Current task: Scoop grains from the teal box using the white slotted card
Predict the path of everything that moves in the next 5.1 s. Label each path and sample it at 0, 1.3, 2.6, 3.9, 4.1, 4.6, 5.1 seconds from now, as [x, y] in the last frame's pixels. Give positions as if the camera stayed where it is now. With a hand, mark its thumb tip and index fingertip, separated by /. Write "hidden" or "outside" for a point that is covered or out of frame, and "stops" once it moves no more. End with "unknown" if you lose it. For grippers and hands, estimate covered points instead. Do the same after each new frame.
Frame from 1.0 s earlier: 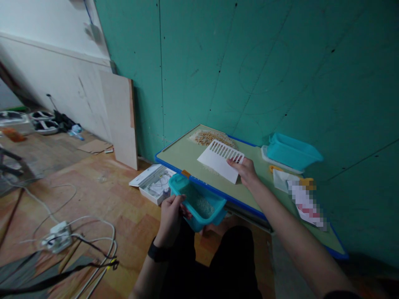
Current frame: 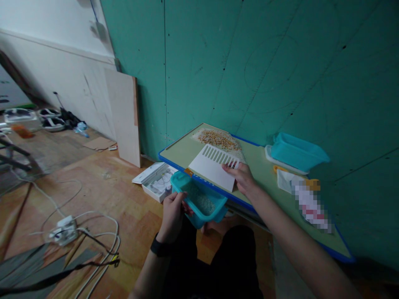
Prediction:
left hand: [188, 192]/[185, 203] [192, 199]/[188, 213] [192, 199]/[189, 213] [193, 199]/[189, 214] [194, 200]/[191, 214] [196, 196]/[193, 212] [197, 196]/[193, 211]

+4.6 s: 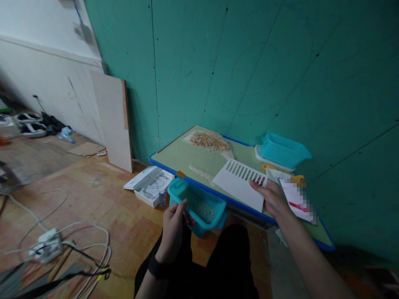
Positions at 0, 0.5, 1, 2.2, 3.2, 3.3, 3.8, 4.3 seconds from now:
left hand: [188, 199]/[185, 214] [188, 198]/[185, 213] [184, 198]/[182, 213] [180, 192]/[178, 207] [177, 191]/[175, 206] [176, 191]/[174, 205] [174, 187]/[171, 199] [173, 188]/[170, 199]
right hand: [249, 181]/[249, 177] [237, 179]/[238, 175] [256, 179]/[257, 175] [222, 172]/[224, 168] [236, 174]/[239, 171] [231, 171]/[234, 168] [215, 164]/[218, 160] [208, 164]/[211, 161]

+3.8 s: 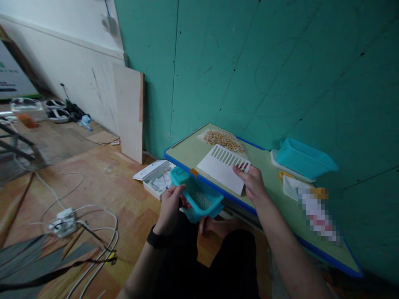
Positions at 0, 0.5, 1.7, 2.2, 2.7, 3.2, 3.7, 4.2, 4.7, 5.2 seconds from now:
right hand: [232, 166]/[234, 162] [225, 165]/[227, 162] [262, 180]/[264, 176] [234, 170]/[235, 167] [235, 168]/[237, 164] [251, 171]/[254, 170] [231, 169]/[233, 167] [258, 160]/[261, 161] [255, 157]/[258, 161] [245, 155]/[248, 155]

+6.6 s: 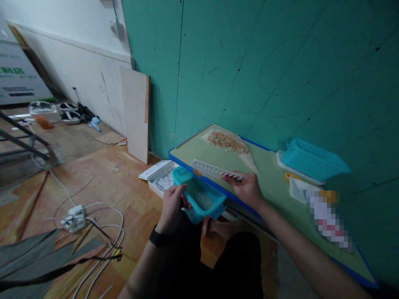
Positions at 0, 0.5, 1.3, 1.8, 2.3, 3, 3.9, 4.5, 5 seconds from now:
left hand: [188, 185]/[184, 196] [188, 186]/[185, 198] [189, 186]/[186, 198] [192, 190]/[188, 202] [201, 194]/[197, 207] [200, 201]/[196, 215] stops
right hand: [222, 176]/[221, 176] [231, 163]/[234, 160] [226, 166]/[229, 164] [268, 167]/[270, 163] [267, 180]/[269, 177] [309, 200]/[311, 199] [274, 169]/[275, 172] [261, 158]/[263, 157] [254, 160]/[254, 157]

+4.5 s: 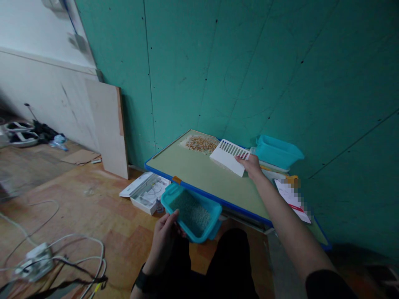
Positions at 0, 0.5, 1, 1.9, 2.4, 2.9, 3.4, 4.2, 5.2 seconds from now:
right hand: [234, 156]/[237, 155] [228, 159]/[229, 157] [222, 164]/[222, 161] [224, 161]/[225, 159] [221, 164]/[222, 161] [221, 165]/[221, 163] [221, 164]/[220, 163] [251, 173]/[252, 170] [235, 186]/[234, 184]

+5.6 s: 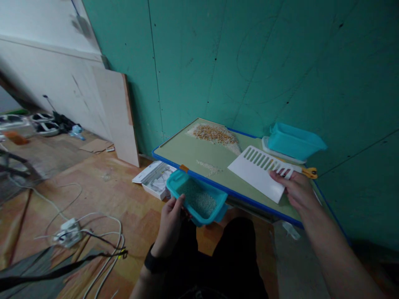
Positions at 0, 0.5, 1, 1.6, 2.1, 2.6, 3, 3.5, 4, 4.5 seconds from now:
left hand: [186, 194]/[184, 206] [185, 192]/[183, 204] [183, 190]/[181, 202] [180, 187]/[178, 200] [181, 185]/[178, 197] [179, 185]/[177, 197] [180, 184]/[177, 196] [180, 184]/[178, 196] [181, 191]/[180, 201] [184, 193]/[182, 203]
right hand: [268, 171]/[270, 168] [248, 171]/[248, 169] [245, 166]/[246, 164] [236, 164]/[238, 162] [224, 162]/[225, 160] [223, 153]/[227, 151] [214, 160]/[217, 158] [218, 159]/[222, 158] unknown

